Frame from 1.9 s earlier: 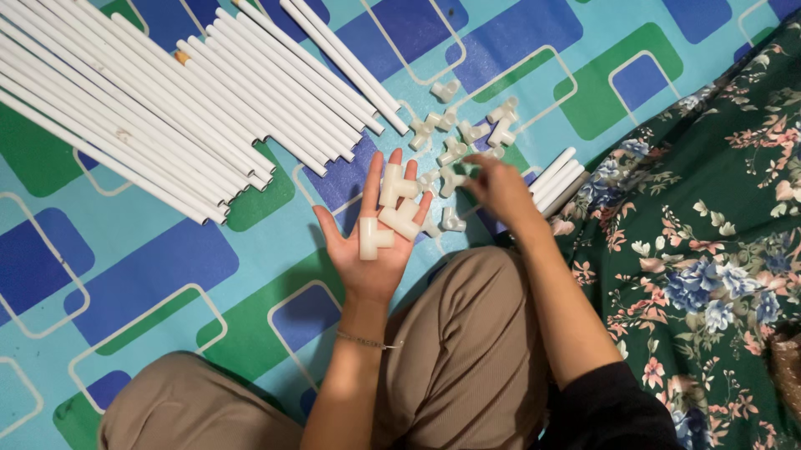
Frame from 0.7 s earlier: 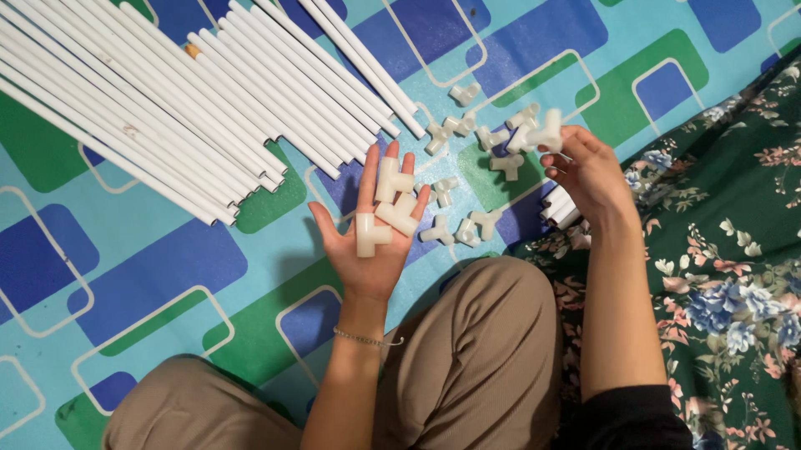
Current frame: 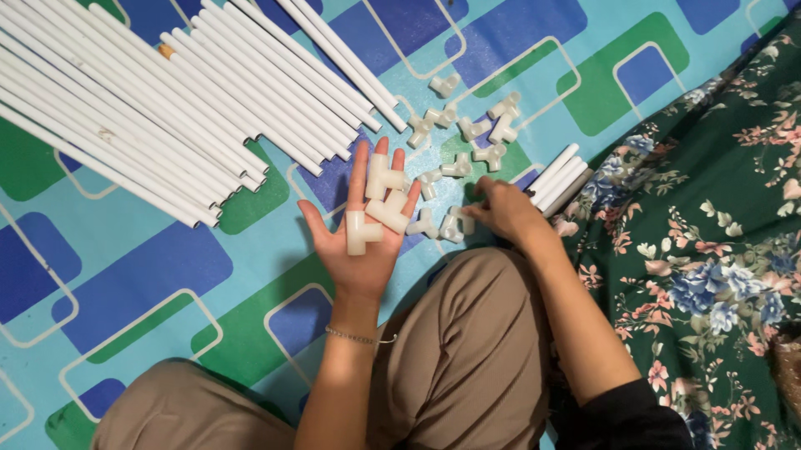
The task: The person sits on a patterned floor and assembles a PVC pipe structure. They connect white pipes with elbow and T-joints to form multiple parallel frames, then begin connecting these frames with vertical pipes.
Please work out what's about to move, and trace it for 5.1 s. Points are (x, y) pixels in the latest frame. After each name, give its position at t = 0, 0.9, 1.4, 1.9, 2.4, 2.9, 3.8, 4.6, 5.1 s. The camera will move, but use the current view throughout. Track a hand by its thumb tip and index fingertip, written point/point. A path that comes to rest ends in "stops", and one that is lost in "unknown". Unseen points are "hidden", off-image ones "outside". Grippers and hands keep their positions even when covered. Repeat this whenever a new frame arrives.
white T-joint connector: (360, 233) (385, 225) (365, 249) (322, 412) outside (178, 375) hidden hidden hidden
white T-joint connector: (389, 212) (412, 209) (404, 218) (332, 291) (258, 367) (211, 326) (178, 313) (196, 315) (196, 315)
white T-joint connector: (382, 176) (410, 174) (401, 179) (341, 278) (214, 348) (180, 321) (146, 308) (155, 296) (155, 296)
white T-joint connector: (503, 129) (503, 129) (502, 133) (370, 250) (211, 390) (175, 324) (158, 295) (179, 282) (179, 282)
left hand: (291, 198)/(365, 142) (317, 183)/(398, 132) (284, 208)/(376, 145) (232, 378)/(299, 291) outside/(150, 392) (133, 364)/(144, 328) (140, 340)/(77, 341) (72, 342)/(34, 333) (83, 320)/(92, 278)
right hand: (468, 209)/(479, 192) (492, 177)/(490, 152) (500, 142)/(518, 126) (323, 402)/(313, 384) (253, 397)/(225, 343) (170, 326)/(154, 323) (135, 335)/(119, 300) (215, 194)/(220, 180) (255, 288)/(249, 279)

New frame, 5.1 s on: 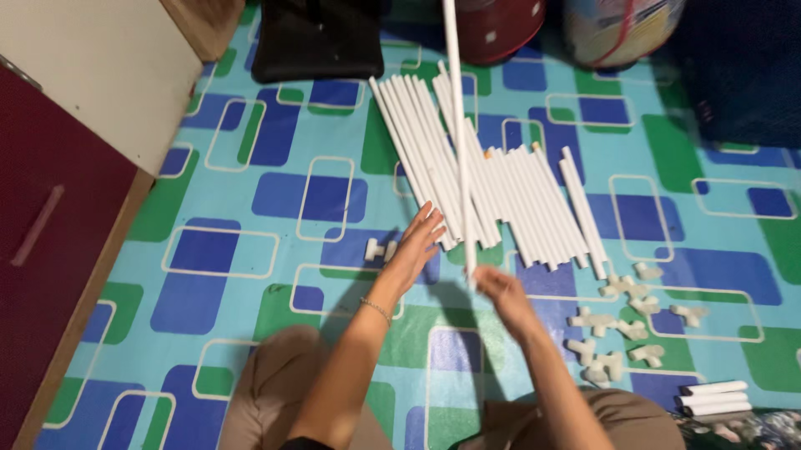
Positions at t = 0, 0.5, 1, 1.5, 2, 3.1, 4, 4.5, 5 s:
white T-joint connector: hidden hidden hidden hidden hidden (377, 219) (356, 215) (321, 227) (338, 225)
long white pipe: (461, 140) (469, 262) (466, 314) (461, 303) (440, 321) (509, 317) (500, 306) (497, 356) (497, 353)
left hand: (433, 216)/(431, 204) (415, 238)/(444, 224) (404, 289)/(439, 282) (379, 281)/(404, 272) (403, 227)/(409, 245) (382, 227)/(361, 196) (349, 213)/(359, 185) (314, 217)/(328, 205) (338, 218)/(329, 183)
right hand: (480, 281)/(473, 275) (637, 286)/(650, 270) (604, 317)/(588, 299) (593, 322)/(582, 309) (448, 364)/(443, 328) (513, 329)/(488, 326) (516, 332)/(511, 319) (501, 343)/(500, 328) (500, 342)/(498, 333)

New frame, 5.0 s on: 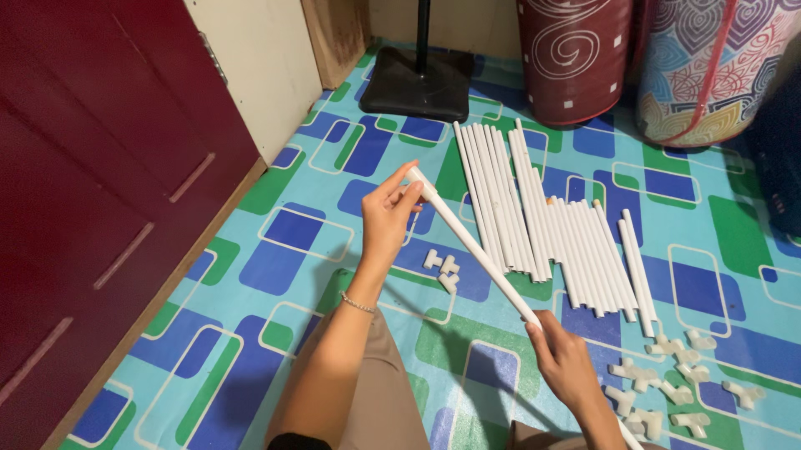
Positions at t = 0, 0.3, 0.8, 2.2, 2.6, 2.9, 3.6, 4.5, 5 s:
white T-joint connector: (421, 183) (423, 179) (435, 173) (393, 246) (374, 257) (379, 263) (395, 259) stops
long white pipe: (527, 314) (508, 318) (482, 310) (532, 297) (480, 325) (479, 325) (498, 324) stops
long white pipe: hidden hidden hidden hidden hidden hidden (498, 184) (513, 299) (551, 278)
left hand: (419, 184)/(416, 159) (421, 181)/(422, 158) (426, 172)/(436, 156) (385, 241)/(389, 234) (370, 250)/(375, 250) (381, 261)/(378, 256) (451, 249)/(448, 236) (505, 284)/(506, 279) (464, 280)/(445, 263)
right hand: (530, 326)/(529, 323) (513, 334)/(501, 342) (499, 336)/(485, 356) (557, 312)/(568, 303) (514, 346)/(518, 343) (512, 339)/(516, 333) (499, 246)/(508, 243) (524, 330)/(527, 312) (564, 312)/(570, 302)

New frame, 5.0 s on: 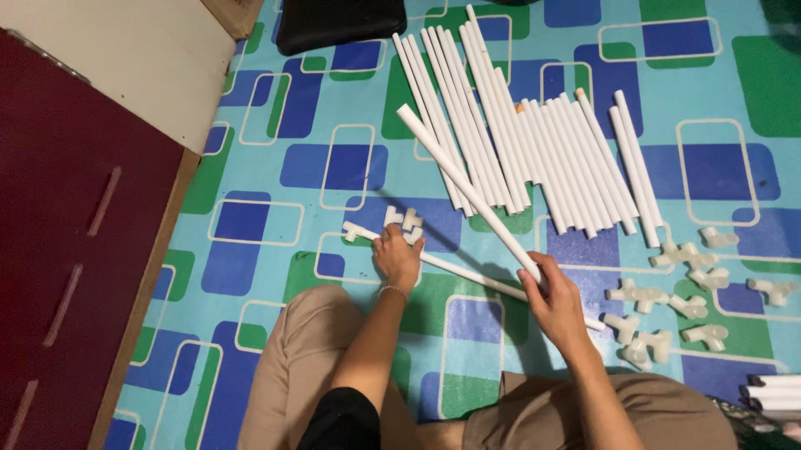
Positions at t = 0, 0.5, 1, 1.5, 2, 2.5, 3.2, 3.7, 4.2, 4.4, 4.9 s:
white T-joint connector: (412, 235) (385, 202) (327, 183) (323, 191) (315, 189) (307, 189) (279, 218) (302, 234) (315, 249) (312, 255) (344, 247)
long white pipe: (503, 234) (507, 241) (507, 267) (498, 284) (505, 289) (477, 294) (453, 311) (484, 287) (471, 287) (472, 291) (485, 297)
left hand: (422, 241)/(398, 228) (392, 210)/(384, 200) (307, 193)/(317, 180) (301, 207)/(303, 196) (297, 200)/(299, 184) (284, 199)/(298, 182) (227, 175)/(242, 218) (264, 201)/(291, 215) (272, 230)/(325, 223) (276, 239)/(322, 232) (331, 235)/(342, 239)
right hand: (522, 273)/(528, 258) (520, 275)/(524, 260) (515, 303)/(520, 286) (520, 312)/(523, 296) (519, 317)/(519, 295) (502, 325)/(498, 324) (480, 346)/(482, 354) (492, 315)/(502, 293) (499, 310)/(510, 308) (498, 309)/(510, 308) (472, 312)/(487, 309)

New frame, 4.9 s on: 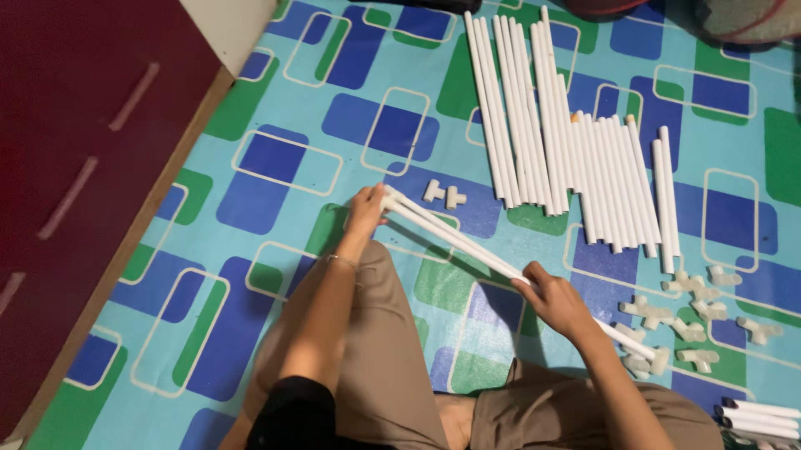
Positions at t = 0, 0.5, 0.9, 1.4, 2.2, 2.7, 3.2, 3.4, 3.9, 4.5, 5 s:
white T-joint connector: (456, 198) (456, 198) (456, 198) (456, 198) (471, 183) (457, 183) (467, 186) (463, 182) (450, 169) (428, 149) (393, 129)
long white pipe: (516, 275) (492, 272) (487, 268) stops
long white pipe: (484, 106) (484, 106) (484, 106) (484, 106) (484, 106) (479, 106) (493, 166) (485, 165) (517, 212) (549, 241) (531, 247)
left hand: (382, 184)/(388, 191) (377, 203)/(375, 193) (370, 200)/(375, 188) (372, 187)/(375, 177) (479, 186)/(476, 160) (465, 176)/(466, 163) (485, 159)/(483, 170) (486, 141)/(497, 149) (495, 153)/(507, 164) (416, 135)/(427, 123) (367, 113)/(382, 110)
right hand: (516, 282)/(527, 283) (495, 275)/(504, 267) (493, 269)/(500, 261) (499, 259)/(503, 249) (507, 173)/(515, 164) (493, 195)/(499, 184) (516, 262)/(512, 263) (532, 309)/(530, 300) (580, 303)/(591, 273) (541, 244)/(545, 223) (519, 270)/(523, 247)

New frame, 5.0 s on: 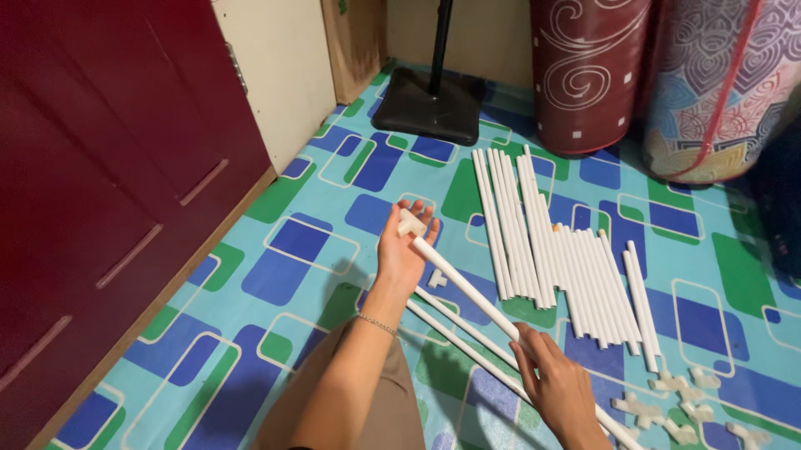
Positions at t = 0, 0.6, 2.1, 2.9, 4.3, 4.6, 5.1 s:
white T-joint connector: (438, 279) (438, 279) (438, 279) (438, 279) (443, 266) (450, 273) (456, 261)
white T-joint connector: (411, 225) (418, 231) (410, 261) (402, 270) stops
long white pipe: (526, 340) (535, 343) (556, 363) (507, 337) (499, 332) stops
long white pipe: (489, 225) (489, 225) (489, 225) (489, 225) (489, 225) (486, 222) (468, 261)
left hand: (394, 210)/(406, 209) (403, 212)/(417, 212) (402, 240)/(411, 254) (402, 250)/(404, 260) (454, 273)/(445, 259) (448, 266)/(449, 257) (473, 232)/(469, 246)
right hand: (514, 348)/(517, 328) (525, 345)/(529, 326) (509, 337)/(513, 338) (540, 361)/(538, 348) (501, 285)/(507, 276) (497, 288)/(504, 285) (525, 353)/(525, 359)

